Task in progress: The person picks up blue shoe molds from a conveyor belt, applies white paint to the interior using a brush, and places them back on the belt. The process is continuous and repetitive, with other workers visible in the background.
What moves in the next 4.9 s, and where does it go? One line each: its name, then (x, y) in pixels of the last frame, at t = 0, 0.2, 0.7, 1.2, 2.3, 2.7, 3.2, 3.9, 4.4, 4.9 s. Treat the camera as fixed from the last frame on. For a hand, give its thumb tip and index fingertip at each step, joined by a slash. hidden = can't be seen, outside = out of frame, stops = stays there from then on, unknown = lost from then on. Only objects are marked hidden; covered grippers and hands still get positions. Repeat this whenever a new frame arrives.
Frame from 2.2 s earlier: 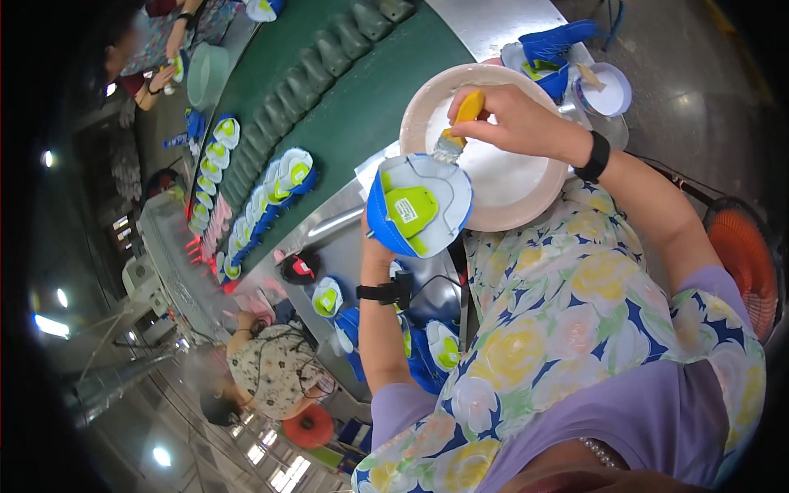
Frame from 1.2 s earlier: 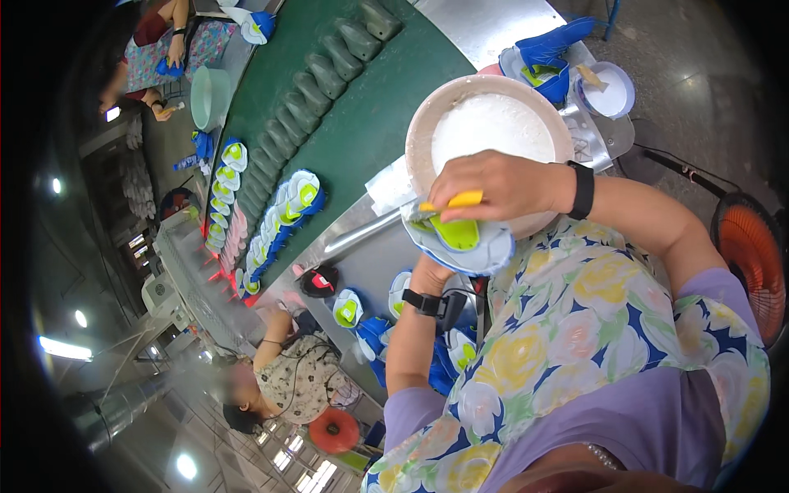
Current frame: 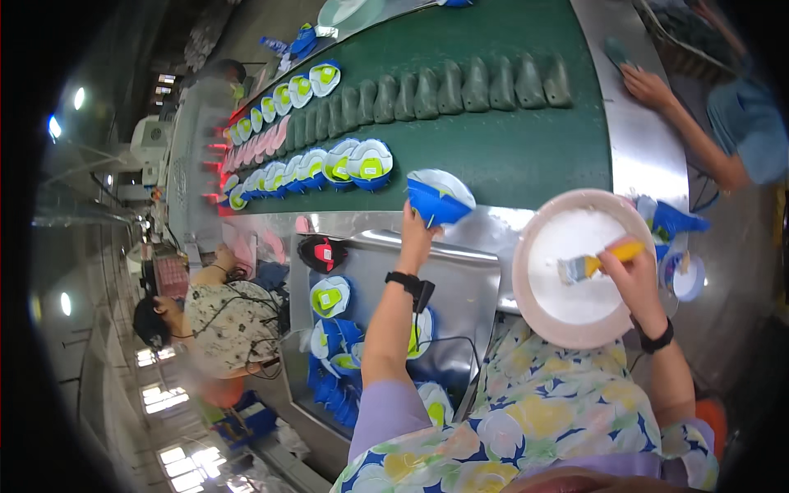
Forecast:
yellow-handled brush: (600, 261) (603, 267) (601, 268) (589, 278) (606, 253) (618, 251) (600, 280) (605, 272) (607, 253) (619, 268)
blue shoe upper with green tongue: (440, 197) (408, 161) (393, 170) stops
blue shoe upper with green tongue: (417, 333) (417, 333) (417, 333) (454, 288) (497, 286) (540, 278) (564, 278) (558, 311) (540, 284) (423, 162)
left hand: (425, 207)/(422, 197) (405, 180)/(400, 167) (374, 312)/(362, 308) (460, 329)/(452, 308) (466, 282)/(464, 254) (506, 263)/(508, 242) (508, 266)/(506, 240) (506, 275)/(526, 274) (476, 251)/(492, 240) (416, 177)/(411, 165)
right hand: (603, 258)/(606, 256) (607, 261)/(609, 260) (603, 261)/(605, 260) (587, 278)/(592, 274) (605, 264)/(602, 247) (614, 256)/(619, 246) (601, 274)/(600, 275) (595, 284)/(601, 275) (603, 256)/(610, 249) (624, 258)/(625, 259)

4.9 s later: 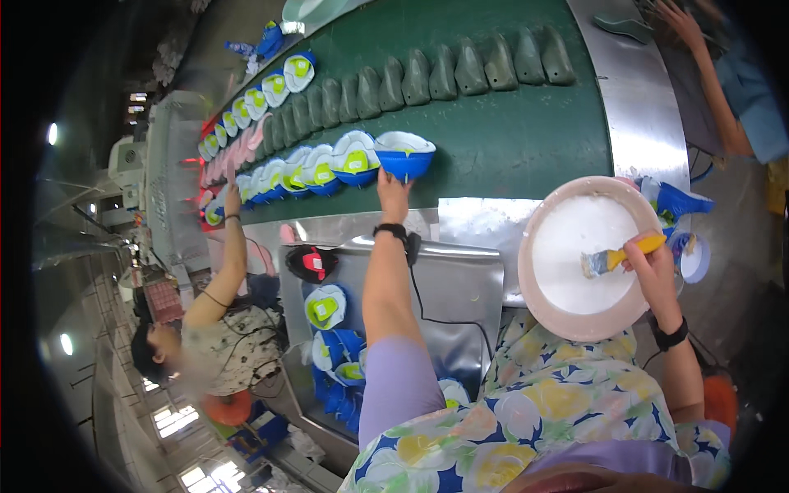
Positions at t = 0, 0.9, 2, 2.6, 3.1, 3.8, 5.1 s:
yellow-handled brush: (623, 255) (593, 264) (604, 264) (603, 272) (618, 283) (612, 259) (604, 261)
blue shoe upper with green tongue: (404, 155) (346, 166) stops
blue shoe upper with green tongue: hidden (378, 346) (492, 305) (546, 284) (536, 308) (552, 303) hidden
left hand: (398, 170)/(391, 157) (382, 357)/(367, 349) (452, 283)/(461, 266) (496, 274)/(493, 245) (496, 276)/(517, 275) (504, 268)/(519, 249) (409, 348)/(380, 343)
right hand: (627, 245)/(628, 245) (595, 254)/(595, 253) (602, 274)/(604, 262) (604, 266)/(604, 265) (614, 295)/(615, 279) (608, 274)/(611, 249) (603, 251)/(605, 252)

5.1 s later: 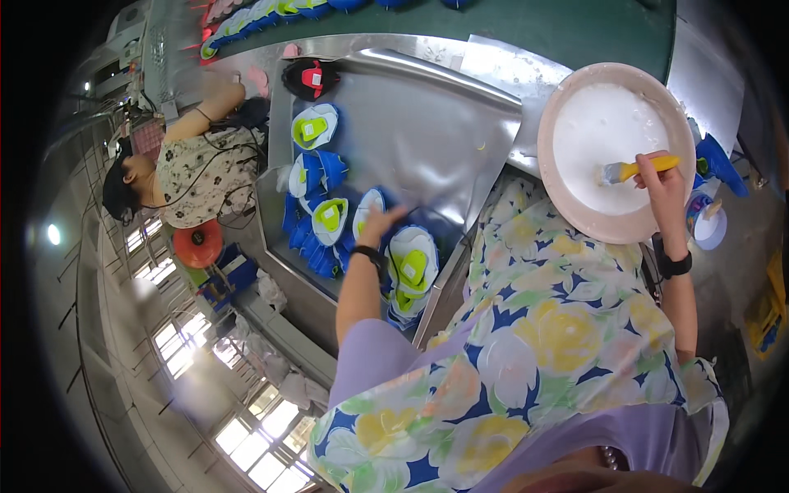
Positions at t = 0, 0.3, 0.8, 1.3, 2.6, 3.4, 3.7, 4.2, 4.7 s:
yellow-handled brush: (639, 169) (630, 176) (600, 155) (648, 155) (643, 179) (649, 130) (655, 145) (641, 154) (624, 158)
blue shoe upper with green tongue: (371, 214) (372, 206) (471, 135) (491, 122) (581, 196) (574, 131) (488, 11) outside outside
left hand: (400, 188)/(369, 176) (380, 203)/(372, 203) (455, 148)/(461, 124) (458, 104)/(464, 92) (555, 136)/(571, 148) (520, 83)/(535, 77) (462, 20)/(460, 8) (432, 46)/(422, 27) (413, 241)/(397, 224)
right hand: (642, 158)/(642, 162) (633, 166)/(634, 168) (591, 158)/(597, 153) (642, 159)/(646, 152) (634, 195)/(642, 178) (646, 123)/(651, 127) (662, 139)/(662, 146) (647, 143)/(648, 149) (624, 144)/(626, 148)

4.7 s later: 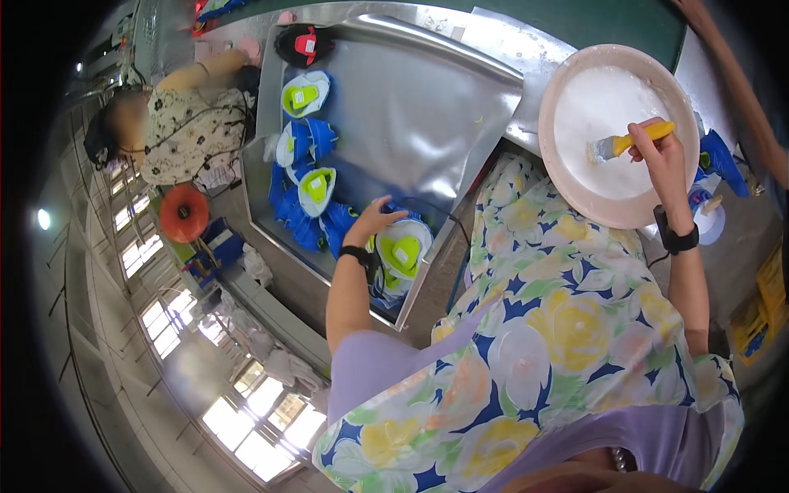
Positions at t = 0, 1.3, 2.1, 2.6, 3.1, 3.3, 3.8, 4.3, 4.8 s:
yellow-handled brush: (631, 141) (627, 168) (595, 141) (665, 148) (678, 149) (660, 153) (683, 170) (682, 165) (681, 146)
blue shoe upper with green tongue: hidden (471, 112) (460, 107) (491, 92) (565, 83) (568, 73) (548, 114) (571, 142) (522, 25)
left hand: (401, 216)/(385, 197) (436, 128)/(429, 134) (450, 124)/(458, 100) (469, 66)/(478, 53) (541, 75)/(542, 47) (520, 47)/(531, 30) (548, 83)/(561, 102) (561, 85)/(574, 89) (499, 19)/(499, 10)
right hand: (633, 126)/(634, 132) (634, 162)/(633, 164) (588, 147)/(595, 142) (660, 153)/(665, 145) (683, 146)/(679, 149) (668, 148)/(655, 150) (676, 181)/(681, 168) (674, 161)/(680, 157) (685, 144)/(683, 148)

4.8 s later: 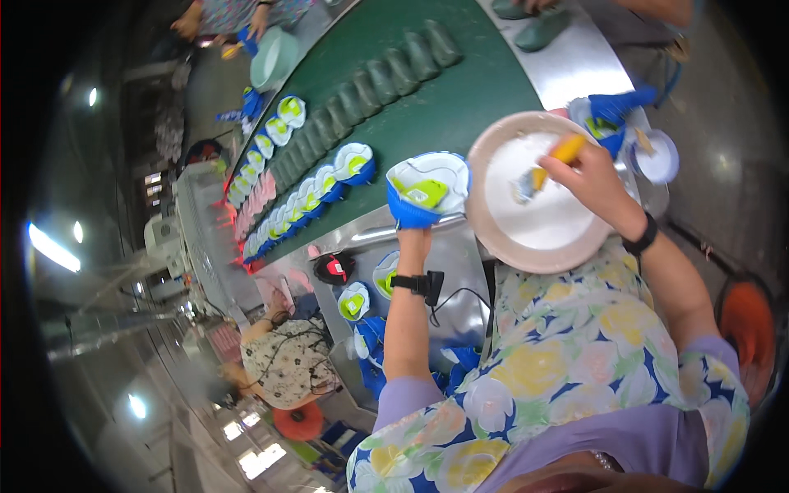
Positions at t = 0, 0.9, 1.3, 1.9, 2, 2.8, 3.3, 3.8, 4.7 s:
yellow-handled brush: (549, 168) (540, 193) (521, 218) (523, 179) (534, 171) (538, 191) (542, 187) (538, 157) (551, 194)
blue shoe upper with green tongue: (428, 189) (379, 149) stops
blue shoe upper with green tongue: (386, 276) (408, 280) (439, 267) (471, 246) (483, 234) (484, 235) (496, 236) (448, 197) (378, 160)
left hand: (415, 196)/(413, 188) (410, 283)/(396, 286) (456, 288)/(447, 267) (440, 236)/(446, 217) (447, 225)/(453, 206) (450, 226)/(475, 226) (459, 221)/(481, 209) (421, 198)/(424, 183) (373, 317)/(354, 320)
right hand: (545, 164)/(555, 163) (538, 192)/(546, 189) (517, 226)/(520, 217) (525, 183)/(525, 170) (530, 177)/(535, 165) (535, 202)/(537, 186) (537, 195)/(543, 185) (533, 159)/(542, 157) (549, 183)/(552, 184)

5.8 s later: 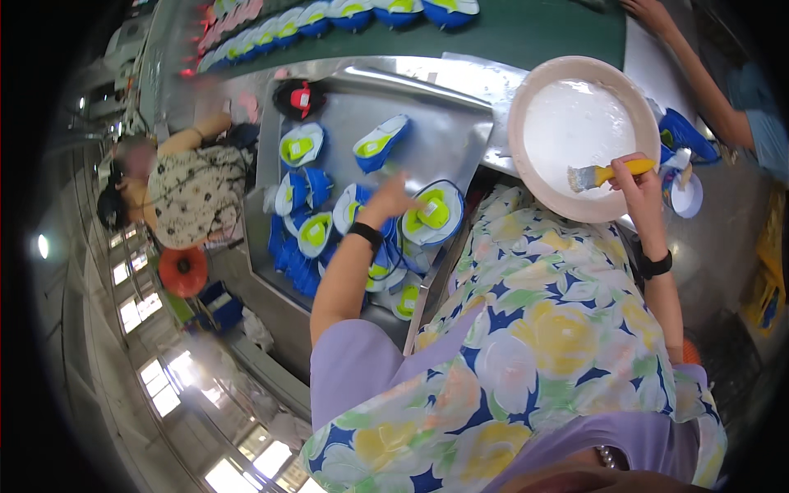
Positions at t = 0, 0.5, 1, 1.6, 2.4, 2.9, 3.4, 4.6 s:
yellow-handled brush: (610, 174) (593, 162) (570, 139) (633, 126) (623, 137) (641, 138) (620, 133) (614, 82)
blue shoe upper with green tongue: (433, 213) (429, 135) (444, 145) (482, 113) (537, 86) (513, 132) (516, 142) (518, 110)
left hand: (417, 206)/(406, 178) (429, 173)/(424, 154) (443, 156)/(448, 137) (466, 84)/(479, 82) (510, 73)/(513, 52) (503, 100)/(530, 122) (499, 101)/(518, 111) (508, 60)/(525, 71)
right hand: (614, 163)/(614, 164) (596, 155)/(597, 158) (562, 145)/(566, 144) (632, 128)/(632, 122) (628, 127)/(621, 133) (637, 148)/(637, 136) (616, 134)/(618, 130) (611, 92)/(615, 86)

